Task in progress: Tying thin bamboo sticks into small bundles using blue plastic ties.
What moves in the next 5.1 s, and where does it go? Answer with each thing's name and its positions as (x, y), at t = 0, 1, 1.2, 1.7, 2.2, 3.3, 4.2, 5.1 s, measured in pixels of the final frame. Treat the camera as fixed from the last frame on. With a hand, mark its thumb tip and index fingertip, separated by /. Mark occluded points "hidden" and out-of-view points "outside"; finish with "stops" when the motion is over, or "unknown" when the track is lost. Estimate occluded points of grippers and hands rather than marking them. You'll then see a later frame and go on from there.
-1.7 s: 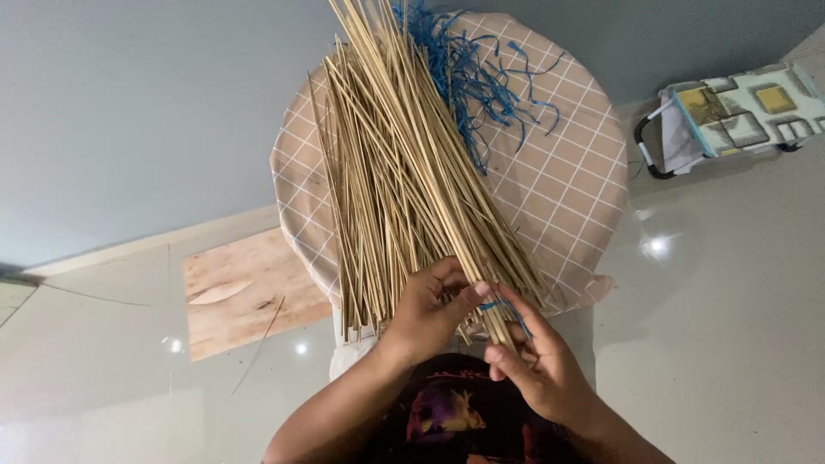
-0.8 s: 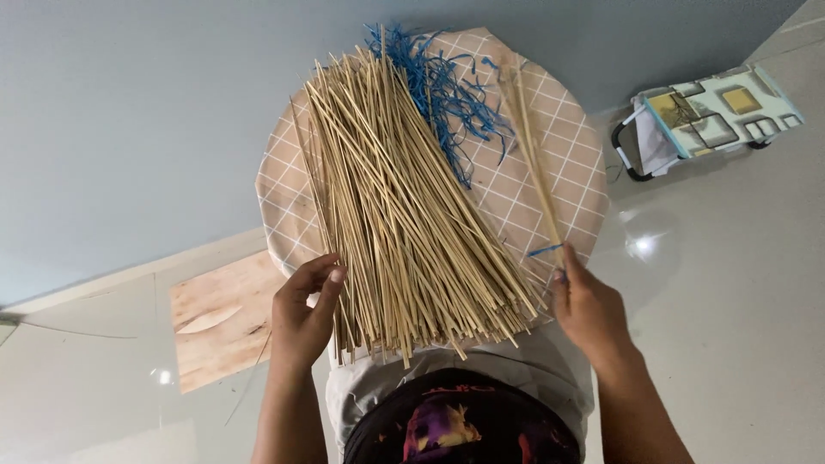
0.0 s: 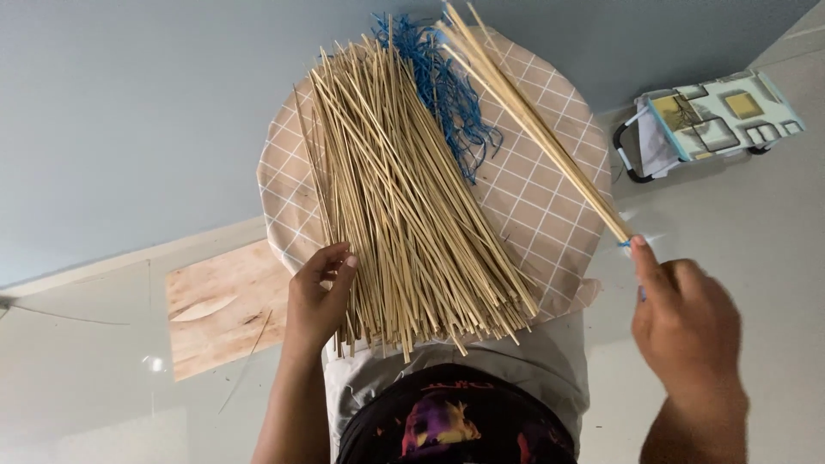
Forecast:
bamboo stick bundle with blue tie: (548, 144) (535, 159) (534, 155) (544, 156) stops
untied bunch of bamboo sticks: (312, 193) (317, 205) (322, 206) (295, 215) (570, 164) (574, 142) (549, 125) (534, 115)
left hand: (353, 263)/(347, 248) (341, 265)/(332, 261) (344, 263)/(333, 256) (297, 252)/(306, 254) (446, 309)/(462, 317) (456, 297)/(465, 282) (346, 304)/(335, 313) (313, 303)/(326, 314)
right hand: (650, 284)/(637, 236) (555, 261)/(571, 235) (557, 267)/(570, 247) (574, 281)/(587, 256) (491, 304)/(468, 256) (497, 249)/(478, 247) (521, 186)/(523, 211) (517, 188)/(516, 215)

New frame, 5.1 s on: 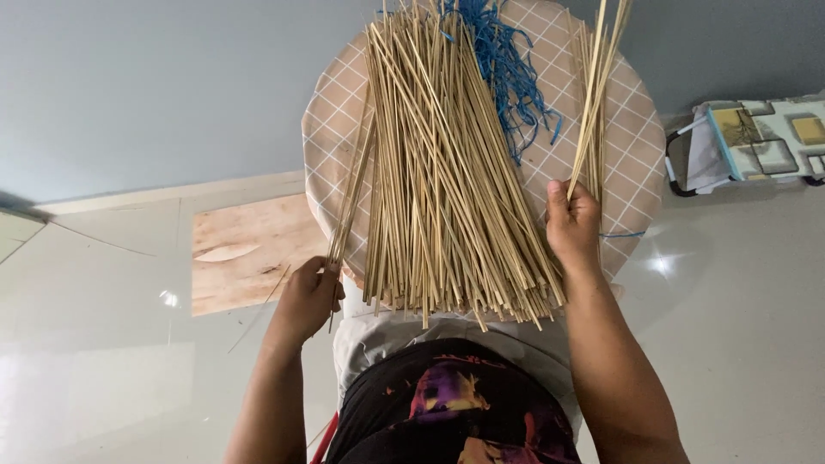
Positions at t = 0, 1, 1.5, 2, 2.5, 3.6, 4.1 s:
untied bunch of bamboo sticks: (590, 110) (589, 112) (589, 113) (585, 113) (633, 115) (656, 100) (720, 116)
left hand: (335, 267)/(346, 279) (325, 265)/(330, 285) (275, 266)/(274, 300) (255, 267)/(257, 291) (379, 243)/(391, 238) (489, 233)/(491, 248) (472, 217)/(480, 235)
right hand: (558, 183)/(551, 210) (555, 186)/(549, 209) (554, 187)/(549, 214) (549, 190)/(546, 205) (558, 190)/(550, 188) (510, 206)/(509, 218) (559, 195)/(542, 194)

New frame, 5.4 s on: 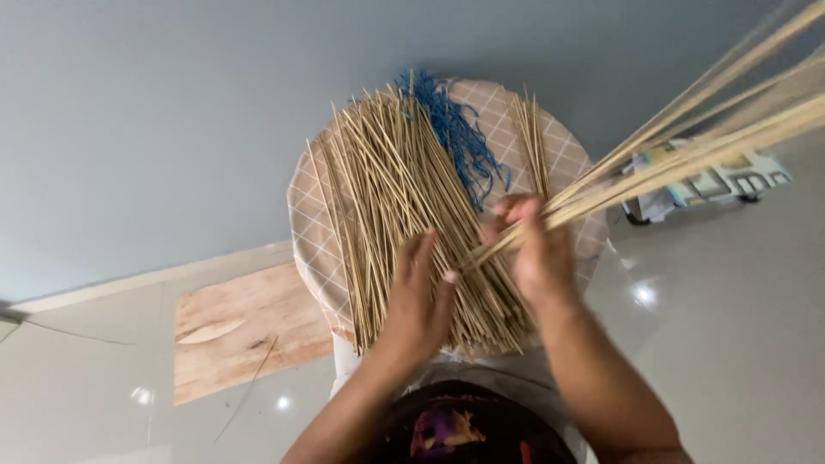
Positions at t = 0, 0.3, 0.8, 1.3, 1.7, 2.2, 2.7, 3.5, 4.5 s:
untied bunch of bamboo sticks: (644, 168) (640, 154) (568, 159) (563, 163) (560, 161) (553, 162) (555, 164) (630, 264) (578, 154)
left hand: (448, 270)/(432, 226) (340, 280)/(332, 298) (362, 327)/(362, 357) (334, 323)/(324, 322) (327, 270)/(326, 275) (339, 274)/(334, 274) (312, 263)/(314, 268) (481, 294)/(480, 288) (339, 320)/(333, 345)
right hand: (537, 199)/(513, 219) (559, 188)/(546, 214) (534, 209)/(524, 234) (527, 211)/(519, 234) (524, 211)/(518, 233) (521, 215)/(513, 238) (520, 217)/(512, 241) (506, 278)/(473, 278) (521, 214)/(519, 234)

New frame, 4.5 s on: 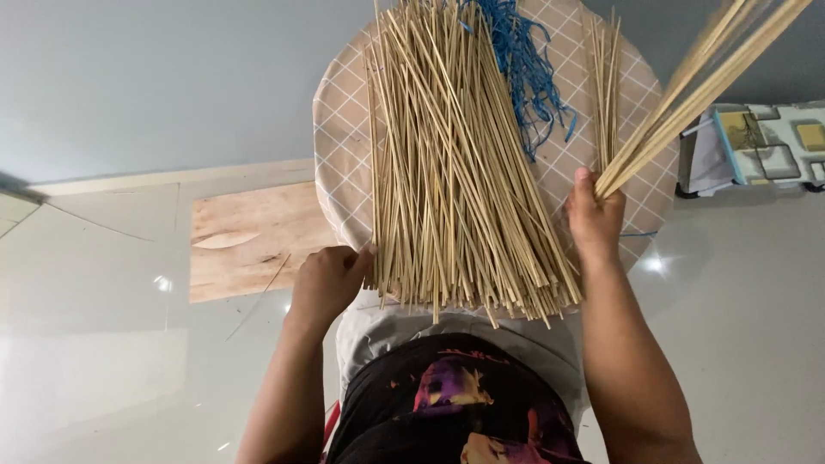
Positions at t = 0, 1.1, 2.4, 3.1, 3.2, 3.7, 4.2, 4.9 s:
untied bunch of bamboo sticks: (673, 113) (656, 109) (580, 85) (267, 96) (247, 130) (282, 174) (345, 81) (258, 151)
left hand: (366, 256)/(356, 279) (267, 235)/(282, 237) (478, 253)/(457, 205) (434, 204)/(439, 225) (409, 195)/(427, 225) (427, 205)/(444, 251) (462, 231)/(471, 232) (442, 231)/(430, 269)
right hand: (582, 175)/(574, 197) (583, 171)/(574, 202) (549, 189)/(549, 202) (464, 285)/(458, 270) (474, 277)/(463, 269) (557, 278)/(548, 237) (493, 285)/(470, 307) (469, 297)/(470, 301)

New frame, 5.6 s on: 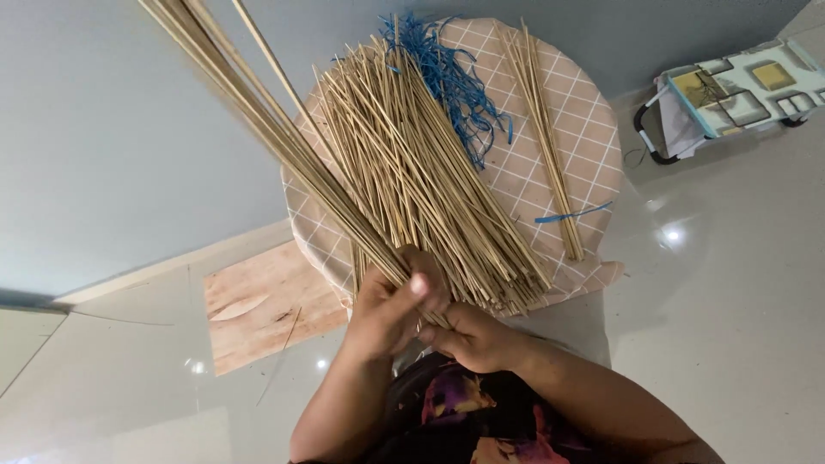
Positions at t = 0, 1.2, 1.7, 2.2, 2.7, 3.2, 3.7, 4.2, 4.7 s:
untied bunch of bamboo sticks: (297, 155) (420, 164) (653, 91) (574, 91) (574, 95) (587, 86) (679, 199) (679, 226) (658, 174)
left hand: (425, 283)/(430, 289) (476, 318)/(451, 353) (351, 253)/(343, 283) (355, 301)/(362, 318) (289, 311)/(295, 316) (275, 310)/(291, 306) (472, 297)/(482, 303) (452, 281)/(461, 283) (464, 290)/(475, 301)
right hand: (432, 330)/(446, 359) (430, 368)/(432, 366) (534, 172)/(537, 221) (519, 173)/(526, 205) (519, 172)/(527, 203) (527, 166)/(530, 193) (496, 265)/(467, 257) (504, 245)/(479, 231) (490, 255)/(483, 258)

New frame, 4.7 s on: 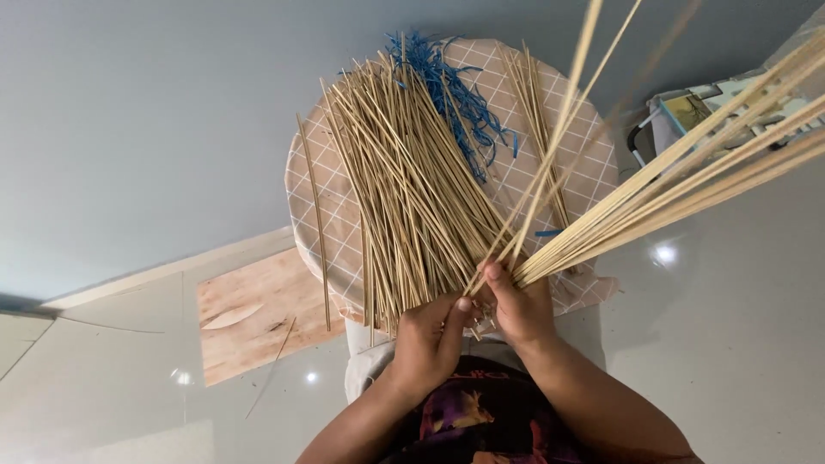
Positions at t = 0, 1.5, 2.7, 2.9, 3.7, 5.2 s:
untied bunch of bamboo sticks: (651, 193) (579, 112) (487, 123) (460, 118) (246, 155) (235, 232)
left hand: (465, 304)/(475, 315) (353, 302)/(349, 303) (368, 283)/(365, 279) (365, 288)/(360, 283) (393, 236)/(405, 245) (373, 262)/(400, 290)
right hand: (490, 270)/(483, 273) (525, 188)/(514, 194) (470, 197)/(467, 188) (464, 195)/(465, 197) (449, 287)/(441, 260) (442, 321)/(441, 301)

